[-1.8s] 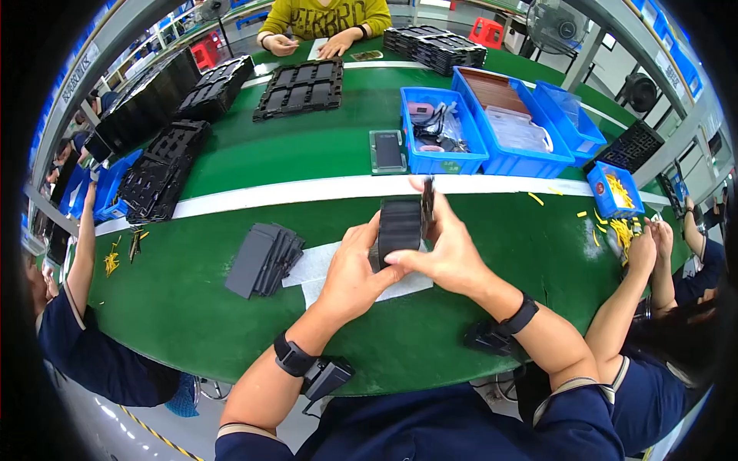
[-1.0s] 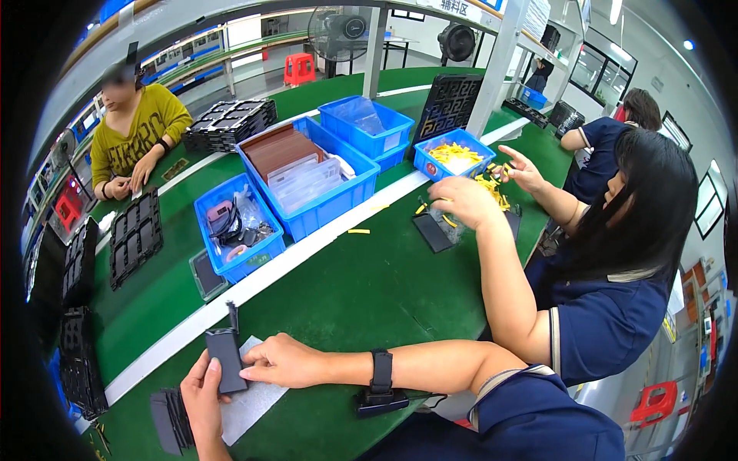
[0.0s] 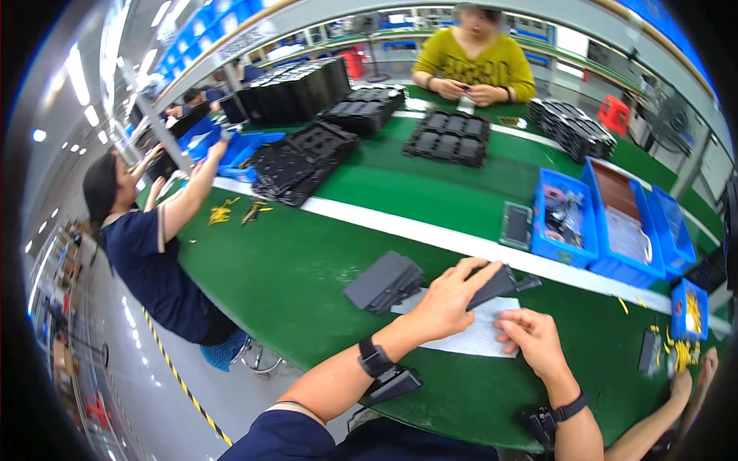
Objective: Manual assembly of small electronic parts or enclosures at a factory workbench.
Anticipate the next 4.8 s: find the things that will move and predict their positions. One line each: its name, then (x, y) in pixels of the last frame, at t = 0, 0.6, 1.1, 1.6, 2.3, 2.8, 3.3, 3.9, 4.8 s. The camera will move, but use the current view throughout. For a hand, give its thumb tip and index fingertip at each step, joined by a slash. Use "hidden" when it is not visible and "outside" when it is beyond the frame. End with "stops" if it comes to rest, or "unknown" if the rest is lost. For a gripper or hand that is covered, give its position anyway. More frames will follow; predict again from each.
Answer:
black flat panel: hidden (484, 281) (504, 286) (502, 333) (504, 332) (512, 340) (501, 329) (496, 337) (487, 321)
left hand: (466, 308)/(498, 262) (480, 299)/(480, 251) (499, 306)/(500, 264) (513, 320)/(516, 311) (508, 312)/(515, 307) (517, 326)/(523, 314) (506, 313)/(509, 313) (507, 323)/(504, 321) (503, 310)/(501, 304)
right hand: (503, 325)/(497, 318) (505, 323)/(499, 317) (528, 304)/(517, 298) (521, 323)/(522, 318) (540, 321)/(531, 310) (538, 332)/(538, 327) (522, 321)/(520, 313) (517, 330)/(516, 318) (501, 326)/(508, 325)

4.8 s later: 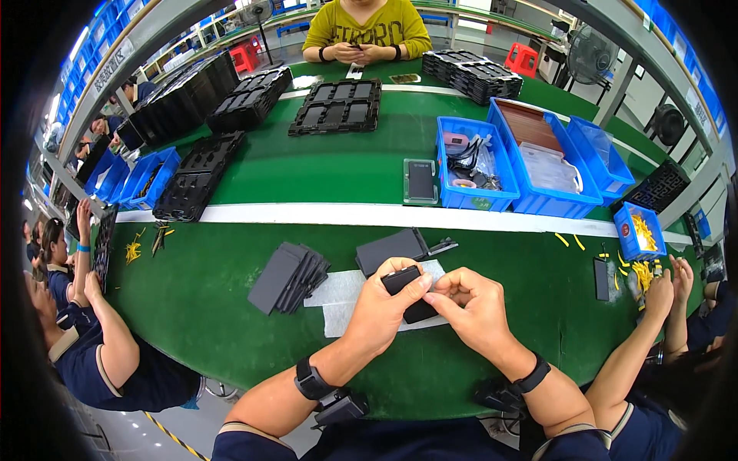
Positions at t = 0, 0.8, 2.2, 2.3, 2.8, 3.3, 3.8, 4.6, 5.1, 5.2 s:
black flat panel: (411, 293) (302, 239) (279, 276) (279, 276) hidden hidden hidden hidden hidden hidden
black flat panel: hidden (391, 252) (427, 285) (427, 294) (429, 306) (430, 306) (435, 308) (427, 307) (428, 312) (425, 313)
left hand: (425, 278)/(421, 271) (325, 231)/(309, 205) (434, 299)/(427, 262) (437, 300)/(429, 267) (427, 296)/(429, 285) (419, 290)/(426, 284) (431, 297)/(433, 289) (424, 292)/(425, 287) (425, 295)/(424, 290) (422, 294)/(420, 292)
right hand: (429, 294)/(437, 292) (439, 285)/(429, 290) (443, 282)/(439, 282) (440, 287)/(439, 286) (453, 289)/(449, 283) (451, 288)/(447, 280) (455, 295)/(457, 294) (441, 292)/(439, 286) (443, 303)/(434, 286) (440, 307)/(432, 287)

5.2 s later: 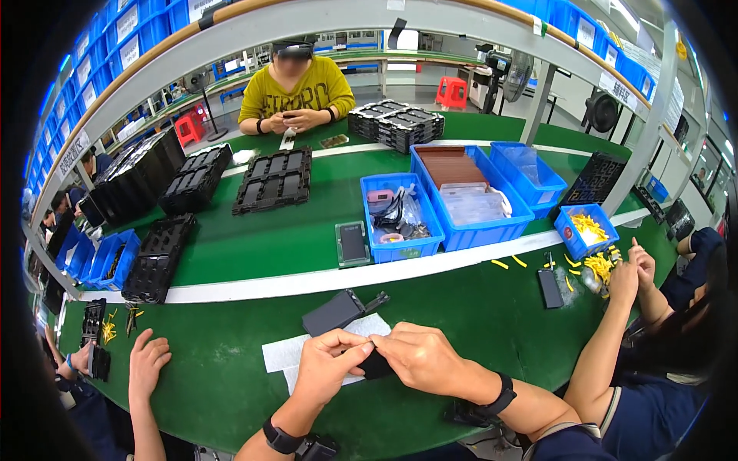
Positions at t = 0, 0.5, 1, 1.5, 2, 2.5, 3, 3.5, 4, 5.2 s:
black flat panel: (374, 361) (361, 344) (355, 349) (279, 329) (258, 347) stops
black flat panel: hidden hidden hidden (333, 313) (335, 311) (348, 314) (364, 355) (362, 356) (369, 365) (365, 362)
left hand: (368, 345)/(367, 343) (354, 323)/(353, 314) (369, 334)/(364, 328) (284, 305)/(269, 291) (339, 334)/(324, 302) (342, 338)/(326, 297) (355, 347)/(357, 336) (334, 339)/(344, 337) (346, 353)/(347, 340) (363, 347)/(360, 345)
right hand: (386, 353)/(374, 337) (376, 351)/(384, 347) (379, 346)/(382, 343) (372, 347)/(366, 346) (370, 350)/(369, 349) (375, 321)/(368, 323) (371, 344)/(371, 339) (377, 344)/(364, 334) (370, 350)/(373, 345) (378, 351)/(369, 339)

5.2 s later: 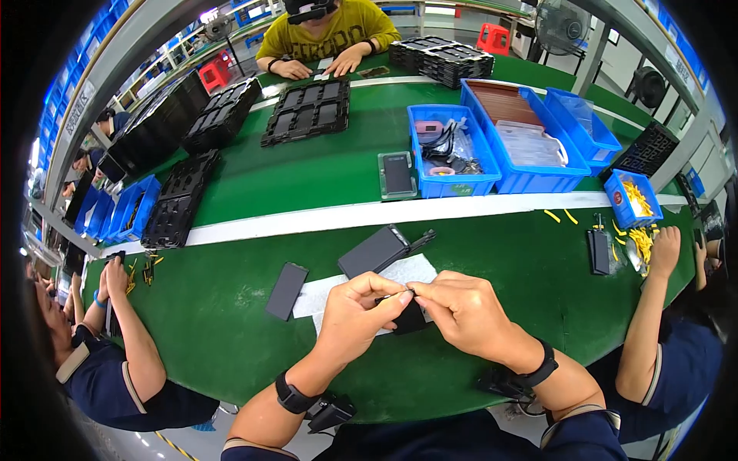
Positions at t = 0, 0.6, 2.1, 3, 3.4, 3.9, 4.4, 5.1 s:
black flat panel: (407, 313) (401, 305) (334, 283) (286, 286) stops
black flat panel: (372, 250) (372, 250) (372, 250) (368, 255) (409, 289) (413, 320) (407, 325) (418, 328)
left hand: (405, 295)/(401, 293) (399, 284)/(397, 281) (338, 246)/(335, 231) (372, 278)/(352, 237) (416, 305)/(402, 263) (409, 298)/(409, 273) (367, 268)/(366, 255) (320, 250)/(321, 233)
right hand: (422, 301)/(413, 287) (412, 305)/(416, 293) (411, 297)/(404, 299) (409, 295)/(403, 295) (428, 281)/(422, 280) (477, 260)/(482, 265) (506, 441)/(505, 441) (471, 415)/(471, 417)

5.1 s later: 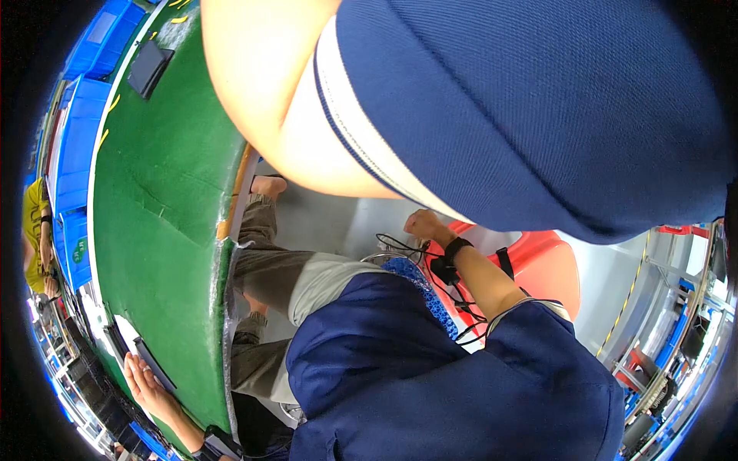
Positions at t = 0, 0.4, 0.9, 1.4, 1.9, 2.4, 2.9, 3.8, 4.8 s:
dark translucent water bottle: hidden (389, 245) (389, 245) (389, 245) (389, 245) (390, 243) (385, 216) hidden outside
blue bottle cap with strap: hidden hidden hidden hidden hidden hidden (364, 234) hidden outside
left hand: (133, 366)/(128, 354) (138, 377)/(130, 362) (180, 427)/(166, 416) (191, 427)/(179, 419) (193, 427)/(182, 420) (189, 421)/(178, 413) (226, 435)/(217, 422) (299, 385)/(247, 340) (269, 438)/(207, 400)
right hand: (410, 229)/(415, 229) (417, 262)/(420, 260) (426, 247)/(427, 244) (408, 275)/(411, 273) (407, 282)/(411, 280) (399, 259)/(405, 259) (360, 251)/(375, 253) outside/(226, 455) outside

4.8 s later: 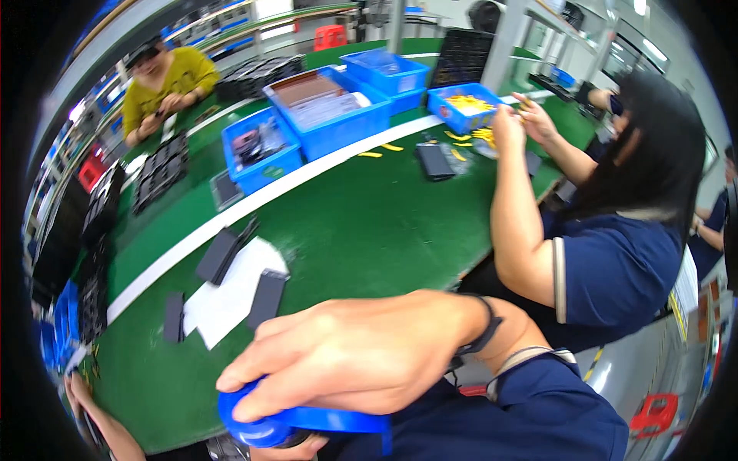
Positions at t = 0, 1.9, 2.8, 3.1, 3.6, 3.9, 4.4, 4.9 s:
dark translucent water bottle: (280, 443) (270, 456) (210, 427) (194, 453) outside outside outside outside
blue bottle cap with strap: (256, 417) (336, 310) hidden hidden (334, 292) (332, 293) (332, 299) hidden
left hand: (336, 432)/(304, 368) outside/(212, 443) outside unknown
right hand: (302, 407)/(263, 412) (350, 313)/(319, 271) (353, 322)/(328, 282) (352, 323)/(327, 281) (347, 320)/(324, 279) (344, 321)/(320, 281) (338, 315)/(316, 281) (336, 319)/(315, 284)

